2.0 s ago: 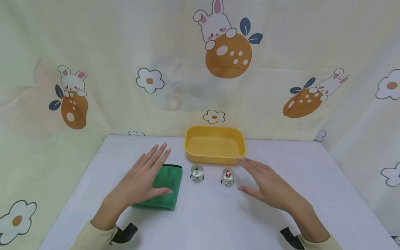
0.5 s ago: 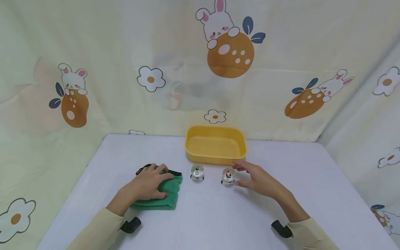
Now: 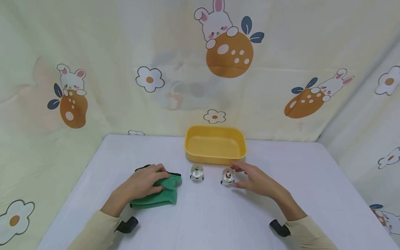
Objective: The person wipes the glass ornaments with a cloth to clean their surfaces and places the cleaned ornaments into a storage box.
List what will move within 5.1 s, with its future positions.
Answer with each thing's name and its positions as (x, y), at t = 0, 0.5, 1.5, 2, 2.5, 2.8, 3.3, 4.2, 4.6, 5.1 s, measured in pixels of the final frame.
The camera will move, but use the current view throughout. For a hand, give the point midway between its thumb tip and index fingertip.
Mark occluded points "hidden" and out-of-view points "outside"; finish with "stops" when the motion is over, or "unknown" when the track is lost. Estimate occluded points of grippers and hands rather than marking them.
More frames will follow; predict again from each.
green cloth with black trim: (159, 189) (158, 186) (165, 178) (168, 174) (169, 170) (172, 168) (183, 169) (197, 168) stops
glass snow globe with red figure: (228, 177) (228, 177) (229, 179) (229, 176) (227, 171) (225, 168) (218, 164) (214, 159) (211, 158) (208, 158)
left hand: (175, 181) (173, 174) (179, 166) (181, 162) (180, 157) (183, 155) (192, 157) (203, 155) stops
right hand: (237, 172) (234, 175) (233, 178) (232, 175) (229, 171) (227, 169) (219, 165) (214, 156) stops

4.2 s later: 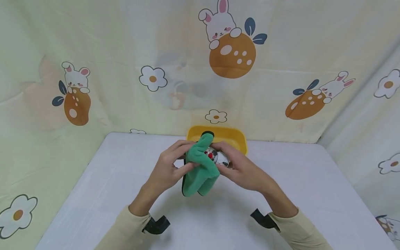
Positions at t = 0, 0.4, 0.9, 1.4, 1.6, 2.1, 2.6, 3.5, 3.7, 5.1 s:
glass snow globe with red figure: (216, 158) (213, 157) (210, 157) (209, 154) stops

